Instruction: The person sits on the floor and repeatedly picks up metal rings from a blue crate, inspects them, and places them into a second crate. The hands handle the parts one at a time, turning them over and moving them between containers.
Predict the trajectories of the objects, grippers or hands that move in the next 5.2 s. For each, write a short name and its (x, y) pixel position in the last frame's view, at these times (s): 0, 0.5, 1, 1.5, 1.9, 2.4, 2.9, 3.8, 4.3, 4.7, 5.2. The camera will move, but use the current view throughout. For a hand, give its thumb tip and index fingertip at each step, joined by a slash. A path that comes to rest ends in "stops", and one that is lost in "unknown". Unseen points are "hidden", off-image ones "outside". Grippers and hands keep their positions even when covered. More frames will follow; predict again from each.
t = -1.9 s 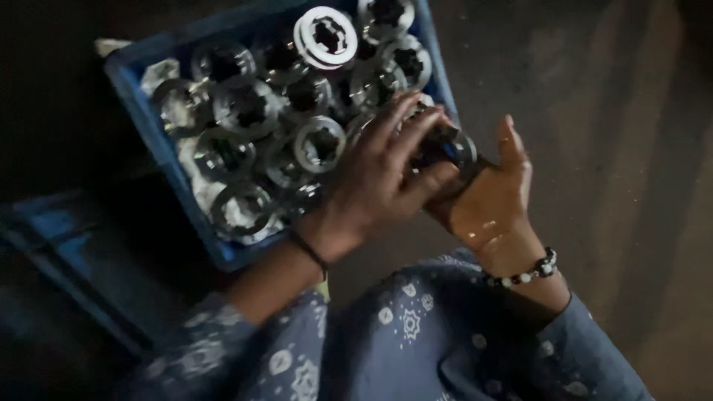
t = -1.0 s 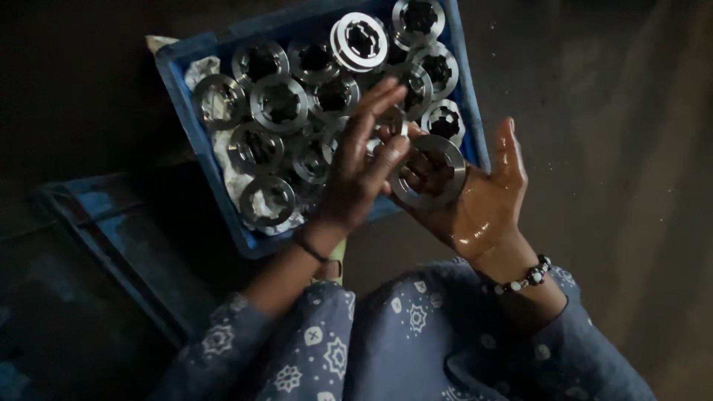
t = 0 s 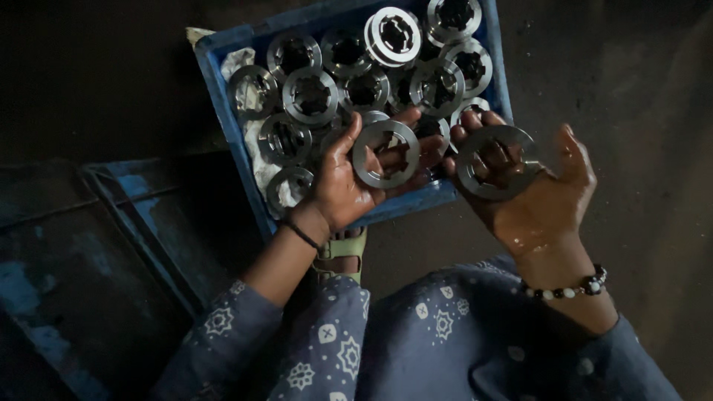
notched steel ring: (385, 154) (363, 155) (422, 179) (516, 153) (517, 129) (536, 144) (488, 128) (406, 113) (405, 123) (398, 125) (397, 122)
notched steel ring: (497, 162) (464, 162) (437, 193) (515, 161) (519, 137) (536, 152) (491, 138) (410, 116) (408, 126) (401, 128) (400, 125)
left hand: (350, 111)/(416, 113) (329, 119)/(382, 117) (413, 165)/(412, 125) (382, 190)/(382, 164) (406, 187)/(409, 170) (461, 158)/(457, 159) (487, 145)/(483, 130) (408, 116)/(399, 91) (404, 127)/(397, 103) (398, 130)/(393, 109) (398, 126)/(391, 101)
right hand: (565, 127)/(489, 113) (521, 119)/(454, 117) (453, 147)/(420, 150) (534, 124)/(518, 128) (549, 104)/(527, 109) (570, 111)/(550, 121) (531, 121)/(508, 119) (449, 177)/(453, 161) (455, 174)/(467, 171) (451, 169)/(467, 163) (462, 162)/(475, 147)

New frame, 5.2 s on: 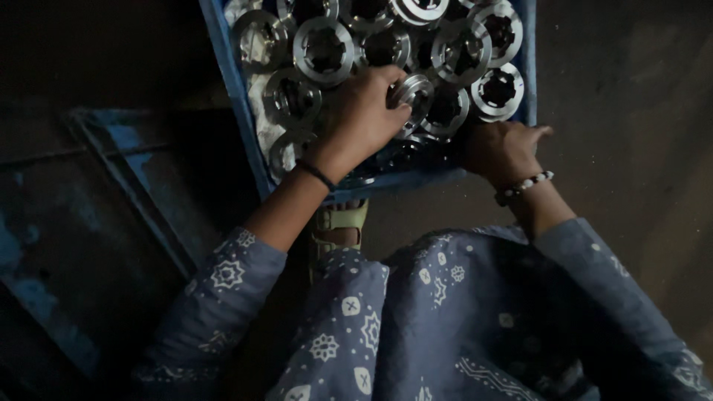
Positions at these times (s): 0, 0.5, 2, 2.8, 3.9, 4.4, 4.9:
notched steel ring: (410, 100) (436, 107) (364, 81) (355, 64) (430, 87) (438, 99) (428, 91)
notched steel ring: (413, 105) (439, 111) (433, 87) (427, 103) (432, 90) (439, 101) (430, 93)
left hand: (411, 105)/(406, 77) (430, 122)/(429, 102) (358, 75)/(349, 38) (357, 42)/(373, 16) (405, 70)/(397, 70) (414, 75)/(408, 75) (401, 79)/(394, 82)
right hand: (468, 150)/(483, 135) (484, 150)/(491, 139) (473, 71)/(432, 82) (471, 100)/(418, 83) (496, 80)/(468, 76) (510, 62)/(507, 56) (475, 81)/(483, 68)

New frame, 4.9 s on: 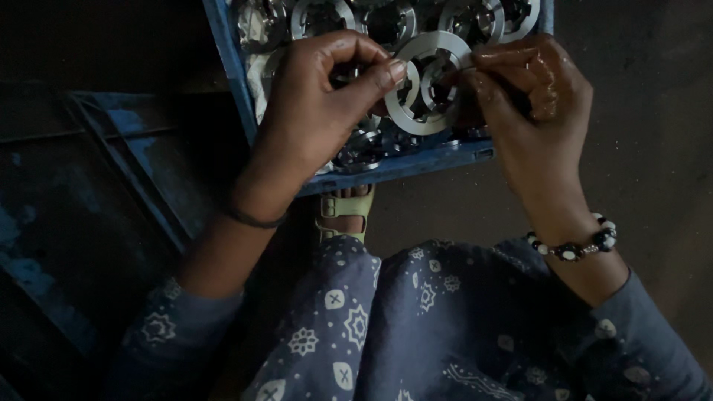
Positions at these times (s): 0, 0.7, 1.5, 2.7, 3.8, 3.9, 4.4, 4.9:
notched steel ring: (430, 82) (434, 80) (483, 81) (427, 82) (529, 102) (500, 27) (546, 60) (532, 115)
notched steel ring: (431, 85) (435, 82) (485, 84) (459, 100) (542, 105) (510, 37) (564, 63) (550, 114)
left hand: (402, 70)/(396, 72) (403, 65)/(398, 70) (407, 75)/(419, 57) (398, 59)/(426, 29) (575, 104)/(594, 4) (567, 16)/outside (638, 57)/outside (564, 120)/(566, 28)
right hand: (478, 74)/(485, 61) (535, 50)/(515, 38) (528, 51)/(506, 53) (525, 31)/(435, 45) (627, 20)/outside (608, 16)/(493, 10) outside outside

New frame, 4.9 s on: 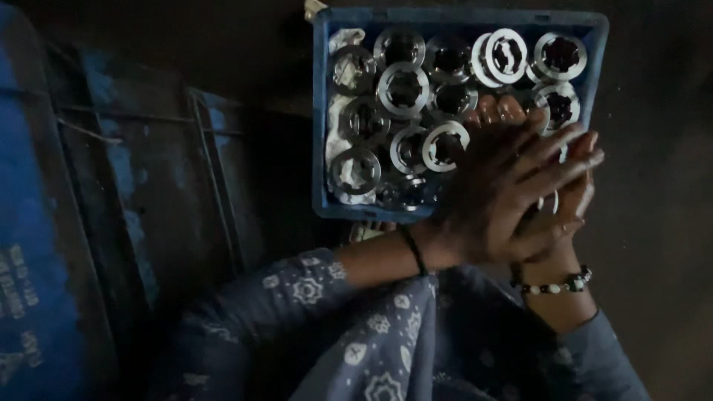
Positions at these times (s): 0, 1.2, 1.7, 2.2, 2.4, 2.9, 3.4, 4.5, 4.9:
notched steel ring: (537, 198) (411, 150) (462, 174) (503, 183) (520, 184) (506, 193) (492, 192) hidden hidden
notched steel ring: (550, 200) (517, 208) (474, 197) (505, 187) (522, 188) (505, 200) (493, 199) hidden hidden
shiny notched steel ring: (506, 56) (506, 56) (506, 56) (506, 56) (506, 56) (506, 56) (506, 56) (503, 47) (527, 149)
shiny notched steel ring: (495, 60) (495, 60) (495, 60) (495, 60) (495, 60) (495, 60) (495, 60) (492, 53) (523, 157)
left hand: (561, 207)/(570, 144) (393, 78)/(481, 98) (471, 138)/(511, 131) (483, 177)/(501, 138) (502, 179)/(506, 157) (501, 208)/(510, 184) (502, 205)/(500, 191) (503, 67)/(497, 63) (508, 163)/(507, 178)
right hand: (591, 128)/(532, 97) (535, 174)/(509, 162) (547, 168)/(475, 157) (525, 165)/(507, 144) (549, 170)/(531, 147) outside outside (463, 220)/(487, 178) (473, 186)/(546, 130)

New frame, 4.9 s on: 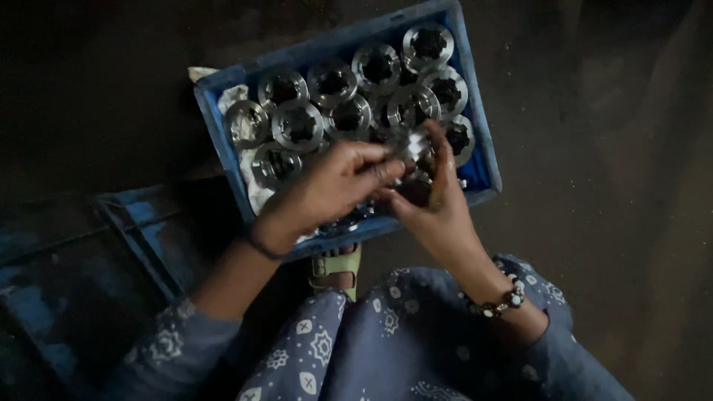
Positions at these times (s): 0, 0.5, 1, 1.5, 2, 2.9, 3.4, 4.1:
shiny notched steel ring: (410, 146) (404, 155) (406, 171) (330, 146) (341, 162) (401, 190) (388, 131) (340, 86)
shiny notched steel ring: (417, 150) (409, 158) (416, 172) (416, 197) (415, 205) (406, 194) (395, 134) (341, 92)
left hand: (399, 165)/(410, 175) (391, 179)/(394, 190) (405, 214)/(409, 207) (285, 113)/(308, 149) (306, 117)/(330, 154) (406, 231)/(404, 203) (384, 152)/(383, 144) (344, 109)/(335, 89)
right hand: (381, 195)/(425, 119) (405, 195)/(414, 128) (411, 184)/(386, 134) (469, 138)/(372, 135) (455, 142)/(372, 160) (448, 142)/(384, 156) (390, 193)/(398, 170) (361, 269)/(374, 218)

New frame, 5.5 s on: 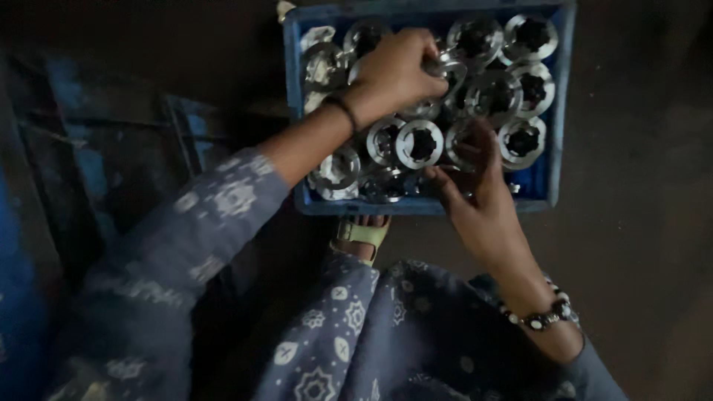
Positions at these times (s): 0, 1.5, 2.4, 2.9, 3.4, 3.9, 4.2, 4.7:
shiny notched steel ring: (443, 67) (429, 87) (441, 56) (469, 43) stops
shiny notched steel ring: (446, 74) (462, 138) (436, 190) (473, 161) (445, 121) (425, 99) stops
left hand: (447, 86)/(435, 63) (401, 55)/(414, 71) (430, 78)/(435, 64) (461, 194)/(497, 125) (441, 160)/(465, 94) (428, 109)/(437, 60) (343, 56)/(342, 23) (323, 98)/(334, 45)
right hand: (439, 175)/(472, 115) (568, 108)/(461, 99) (444, 151)/(424, 158) (507, 135)/(460, 140) (510, 129)/(460, 134) (510, 131)/(469, 133) (514, 137)/(467, 138) (505, 143)/(462, 147)

